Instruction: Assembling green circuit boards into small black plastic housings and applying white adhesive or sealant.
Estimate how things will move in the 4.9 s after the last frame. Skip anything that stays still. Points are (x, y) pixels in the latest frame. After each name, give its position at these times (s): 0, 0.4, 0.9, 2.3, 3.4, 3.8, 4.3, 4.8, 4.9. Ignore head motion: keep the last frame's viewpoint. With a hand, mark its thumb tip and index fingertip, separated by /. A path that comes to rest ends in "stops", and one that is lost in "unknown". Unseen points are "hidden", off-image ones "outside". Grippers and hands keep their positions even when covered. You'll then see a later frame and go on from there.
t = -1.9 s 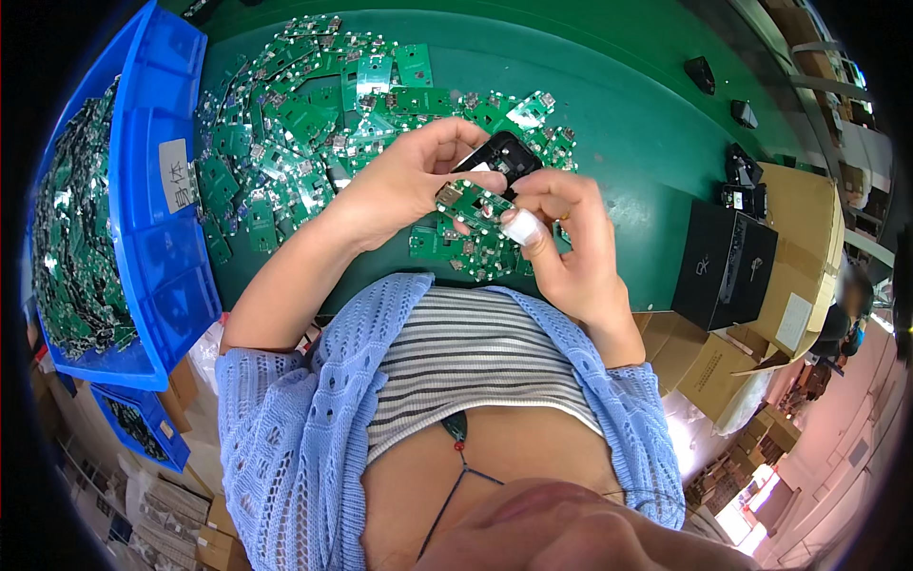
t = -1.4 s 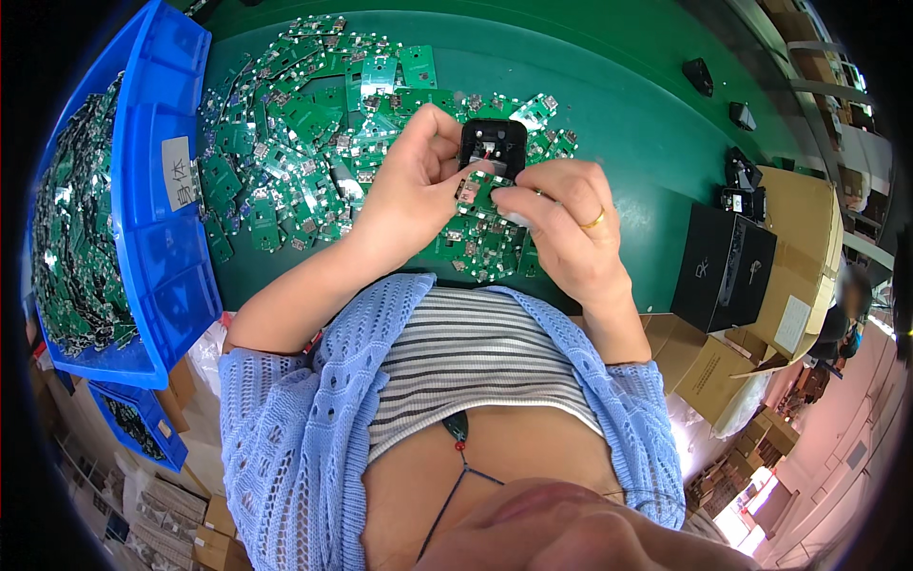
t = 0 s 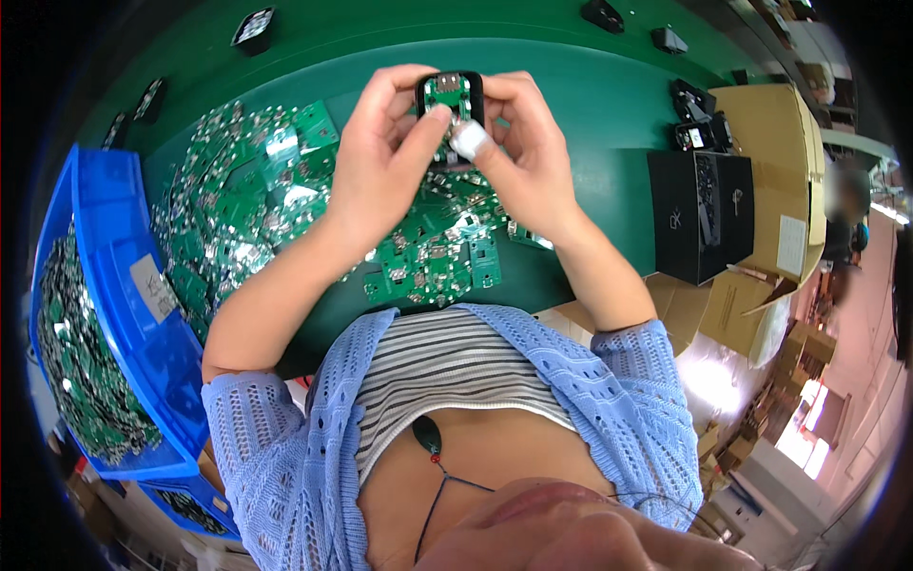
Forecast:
black plastic housing: (451, 118) outside (367, 9) (367, 9) (367, 9) (367, 9) (367, 9) hidden hidden
green circuit board: (449, 107) outside outside hidden hidden hidden hidden hidden hidden
black plastic housing: (602, 14) (596, 0) (515, 18) (386, 229) (381, 180) (368, 218) (371, 231) (376, 238) (377, 236)
green circuit board: hidden hidden hidden hidden (384, 190) (407, 172) (413, 188) stops
left hand: (445, 110)/(439, 76) outside (486, 26)/(444, 1) (389, 185)/(411, 159) (374, 184)/(356, 161) (381, 185)/(358, 161) (418, 212)/(401, 173) (421, 223)/(403, 176) (420, 225)/(404, 178)
right hand: (466, 133)/(469, 85) outside (510, 50)/outside (506, 187)/(499, 170) (421, 232)/(439, 194) (450, 206)/(462, 174) (433, 207)/(433, 179) (431, 207)/(433, 192) (432, 209)/(434, 196)

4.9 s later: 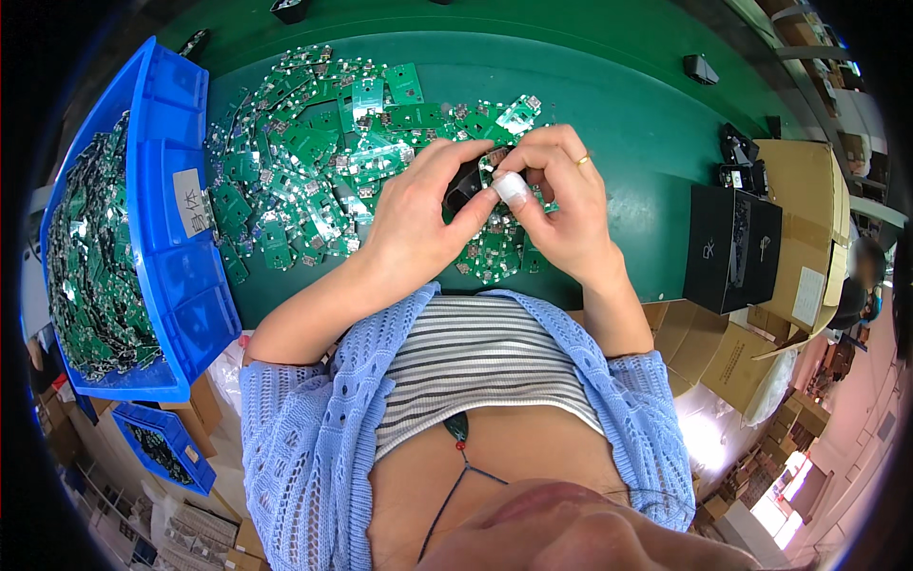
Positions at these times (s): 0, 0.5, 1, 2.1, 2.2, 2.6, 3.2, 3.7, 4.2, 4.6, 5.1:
black plastic housing: (466, 183) (477, 152) (460, 163) (450, 182) (452, 182) (457, 186) (454, 188) (464, 190) (456, 149) (478, 161) (474, 159)
green circuit board: (496, 163) (483, 140) (482, 142) (488, 157) (490, 157) (491, 159) (490, 162) (499, 168) (499, 136) (464, 208) (477, 200)
left hand: (493, 194)/(487, 148) (486, 174)/(490, 155) (484, 171)/(478, 157) (467, 182)/(465, 137) (468, 182)/(467, 134) (468, 185)/(471, 138) (470, 186)/(471, 141) (476, 190)/(484, 150) (465, 169)/(456, 110) (469, 174)/(474, 143) (473, 173)/(472, 141)
right hand: (507, 182)/(514, 168) (513, 186)/(523, 169) (498, 193)/(505, 166) (512, 194)/(511, 175) (511, 195)/(509, 177) (510, 207)/(505, 185) (513, 198)/(503, 179) (515, 194)/(507, 185) (494, 174)/(519, 124) (505, 228)/(509, 177) (486, 222)/(481, 206)

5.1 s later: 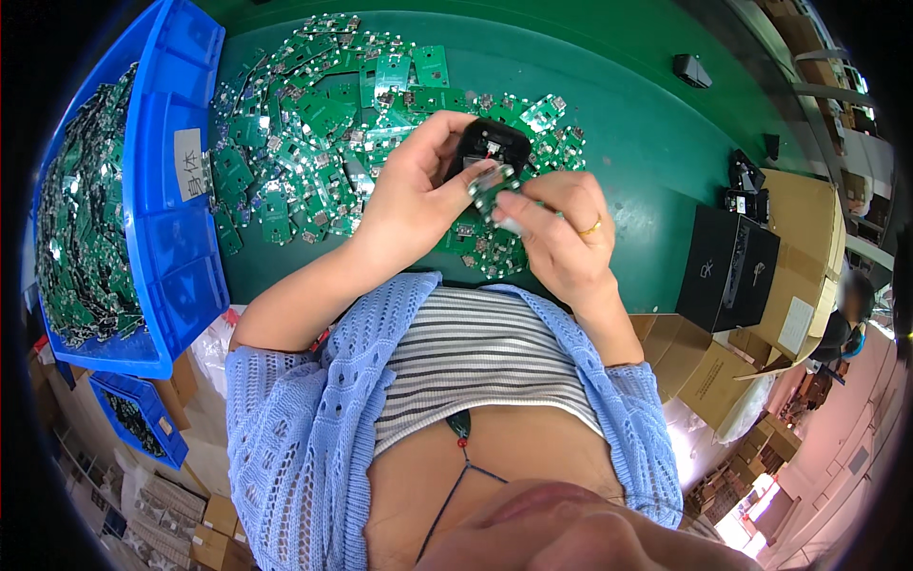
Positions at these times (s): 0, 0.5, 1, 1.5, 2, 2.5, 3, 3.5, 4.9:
black plastic housing: (492, 151) (511, 171) (498, 152) (508, 164) (537, 104) outside stops
green circuit board: (494, 193) (513, 163) (497, 145) (512, 173) (542, 93) outside stops
black plastic housing: (692, 71) (692, 71) (692, 71) (692, 71) (692, 71) (664, 61) (585, 66) (477, 127) (473, 162)
green circuit board: hidden hidden hidden hidden hidden hidden hidden (531, 113) (493, 122)
left hand: (495, 165)/(497, 132) (503, 181)/(501, 145) (485, 159)/(482, 121) (499, 183)/(499, 133) (539, 103)/(537, 76) outside (573, 42)/(576, 69) (460, 96)/(461, 79) (465, 117)/(464, 99)
right hand: (502, 216)/(502, 200) (526, 183)/(535, 171) (518, 180)/(544, 127) (517, 192)/(527, 137) (537, 105)/(554, 92) (681, 51)/(685, 55) (600, 51)/(595, 41) (552, 109)/(559, 95) (531, 152)/(556, 117)

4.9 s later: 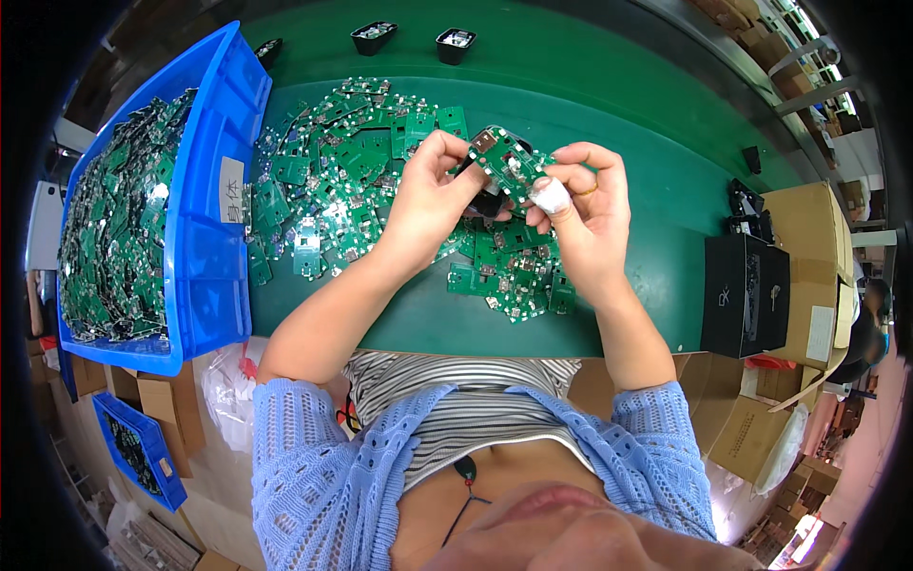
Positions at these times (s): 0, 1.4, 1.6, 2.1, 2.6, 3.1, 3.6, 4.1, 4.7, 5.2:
black plastic housing: (495, 178) (485, 193) (484, 198) (478, 187) (479, 190) (479, 195) (520, 153) (493, 162) (495, 166) (509, 175)
green circuit board: (509, 164) (520, 220) (522, 220) (512, 167) (515, 172) (514, 175) (515, 160) (494, 207) (501, 213) (535, 176)
left hand: (485, 164)/(483, 150) (512, 188)/(509, 182) (510, 187)/(510, 187) (500, 180)/(500, 138) (501, 184)/(503, 143) (500, 186)/(503, 152) (505, 177)/(498, 134) (500, 173)/(500, 154) (505, 180)/(492, 162) (507, 181)/(502, 168)
right hand: (544, 183)/(562, 152) (534, 196)/(531, 179) (536, 192)/(532, 181) (529, 201)/(537, 186) (532, 209)/(528, 187) (530, 208)/(522, 188) (532, 177)/(549, 144) (520, 216)/(528, 184) (530, 219)/(514, 195) (540, 191)/(543, 176)

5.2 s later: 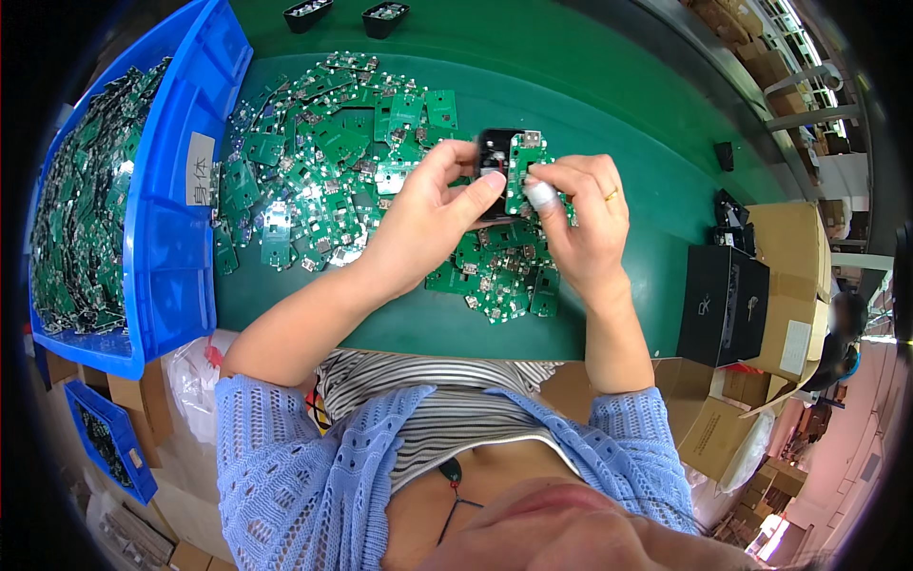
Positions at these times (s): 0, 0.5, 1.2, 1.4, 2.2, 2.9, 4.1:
black plastic housing: (499, 168) (511, 176) (494, 169) (509, 144) (444, 37) stops
green circuit board: (528, 171) (514, 167) (494, 162) (509, 134) (448, 28) stops
black plastic housing: (725, 156) (725, 156) (725, 156) (725, 156) (703, 131) (539, 172) (482, 173)
left hand: (500, 175)/(493, 161) (511, 191)/(503, 165) (493, 170)/(488, 142) (530, 143)/(529, 116) (508, 17)/outside (493, 156)/(503, 146) (472, 153)/(475, 142)
right hand: (532, 188)/(539, 174) (527, 193)/(531, 177) (512, 199)/(528, 135) (539, 173)/(545, 119) (700, 132)/(730, 133) (590, 143)/(593, 130) (554, 176)/(566, 171)

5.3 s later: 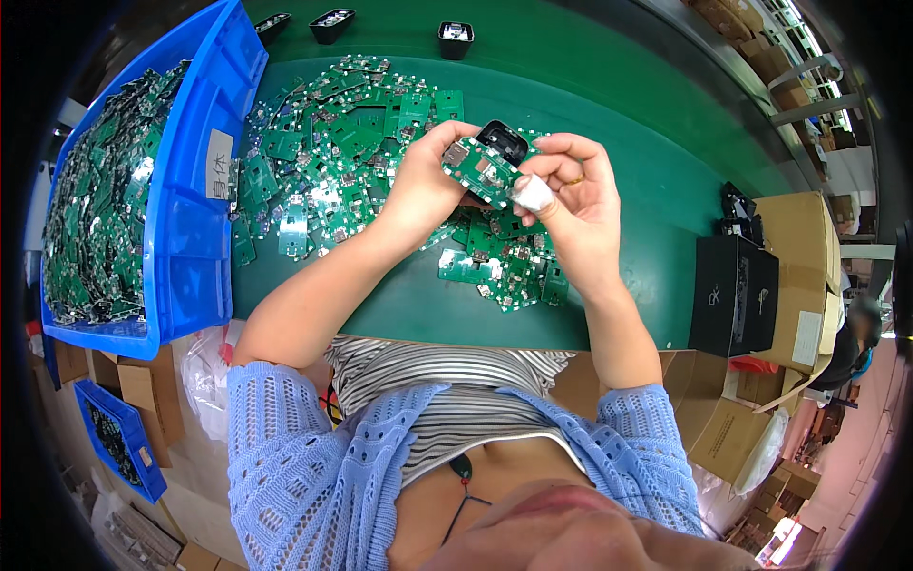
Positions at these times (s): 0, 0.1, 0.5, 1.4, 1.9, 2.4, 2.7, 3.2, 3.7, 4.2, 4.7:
black plastic housing: (495, 150) (496, 152) (499, 158) (471, 166) (481, 183) (488, 166) (479, 179) (483, 184) (487, 181) (481, 176) (479, 176)
green circuit board: (482, 170) (485, 167) (503, 159) (510, 168) (515, 201) (513, 170) (516, 168) (519, 171) (524, 170) (526, 156) (520, 150)
left hand: (486, 171)/(490, 141) (484, 175)/(489, 141) (489, 161)/(494, 139) (504, 163)/(509, 150) (514, 172)/(511, 168) (503, 183)/(502, 152) (502, 186)/(506, 153) (500, 188)/(513, 149) (503, 186)/(510, 154) (498, 177)/(501, 145) (500, 179)/(492, 150)
right hand: (528, 184)/(544, 140) (530, 179)/(546, 139) (537, 169)/(554, 138) (530, 175)/(534, 158) (528, 182)/(530, 169) (535, 189)/(541, 175) (534, 196)/(539, 183) (533, 199)/(538, 184) (530, 198)/(537, 181) (513, 188)/(538, 148) (518, 167)/(532, 141)

